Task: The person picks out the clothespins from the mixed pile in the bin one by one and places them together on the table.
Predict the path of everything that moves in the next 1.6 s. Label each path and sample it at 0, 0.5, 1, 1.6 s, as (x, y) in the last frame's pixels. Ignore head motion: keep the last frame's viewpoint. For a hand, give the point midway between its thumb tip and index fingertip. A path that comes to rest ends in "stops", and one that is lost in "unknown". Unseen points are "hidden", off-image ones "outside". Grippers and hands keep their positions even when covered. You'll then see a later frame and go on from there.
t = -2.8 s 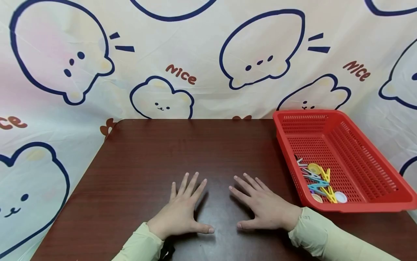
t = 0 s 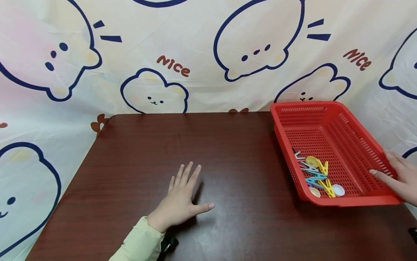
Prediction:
red plastic basket: (336, 152) (328, 151) (310, 150) (305, 149)
left hand: (203, 184) (208, 175) (218, 170) (260, 154)
right hand: (377, 159) (369, 160) (351, 158) (346, 157)

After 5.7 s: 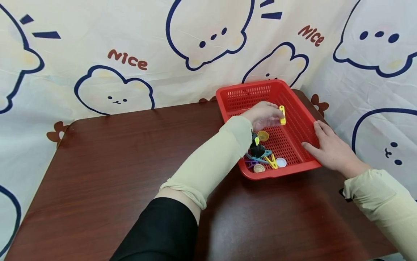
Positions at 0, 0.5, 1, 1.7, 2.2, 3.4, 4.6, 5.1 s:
yellow clothespin: (283, 115) (266, 91) (240, 92) (208, 103) (188, 113) (147, 140) (134, 143) (140, 144)
left hand: (280, 113) (263, 87) (235, 87) (204, 98) (183, 109) (141, 137) (128, 140) (129, 140)

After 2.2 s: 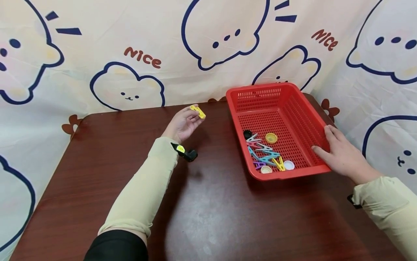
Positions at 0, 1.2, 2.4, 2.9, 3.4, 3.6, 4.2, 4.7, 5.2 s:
yellow clothespin: (199, 112) (157, 137) (144, 139) (151, 140) (150, 140) (151, 141) (152, 140) (151, 141) (147, 142)
left hand: (194, 108) (151, 134) (138, 136) (139, 136) (146, 128) (150, 135) (150, 139) (146, 135) (142, 131)

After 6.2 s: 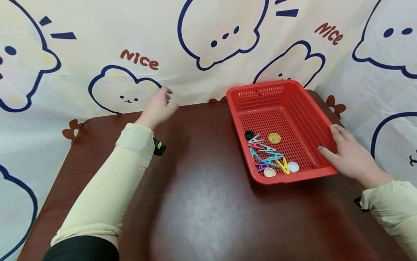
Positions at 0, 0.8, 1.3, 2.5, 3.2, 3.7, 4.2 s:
left hand: (171, 99) (221, 84) (277, 93) (279, 147) (275, 149) (271, 150) unknown

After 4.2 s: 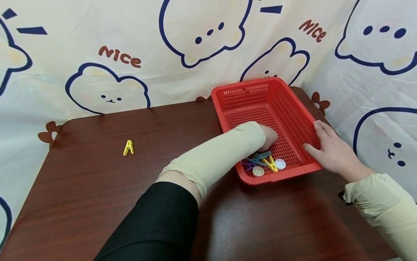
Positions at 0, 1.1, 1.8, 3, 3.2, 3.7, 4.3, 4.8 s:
pale gray clothespin: hidden (232, 92) (184, 113) (129, 137) (129, 139) (132, 140) (134, 143) (137, 144)

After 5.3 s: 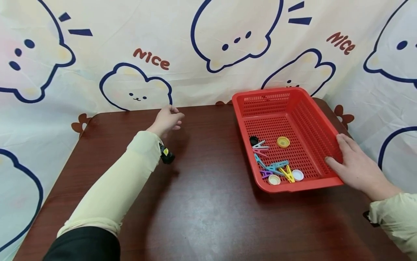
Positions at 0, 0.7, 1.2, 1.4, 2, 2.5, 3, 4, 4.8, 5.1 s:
light blue clothespin: (279, 165) (279, 165) (279, 165) (279, 165) (279, 165) (279, 165) (279, 165) hidden (296, 156) (301, 137)
left hand: (177, 113) (219, 104) (255, 109) (269, 113) (293, 138) (292, 154) (289, 158) unknown

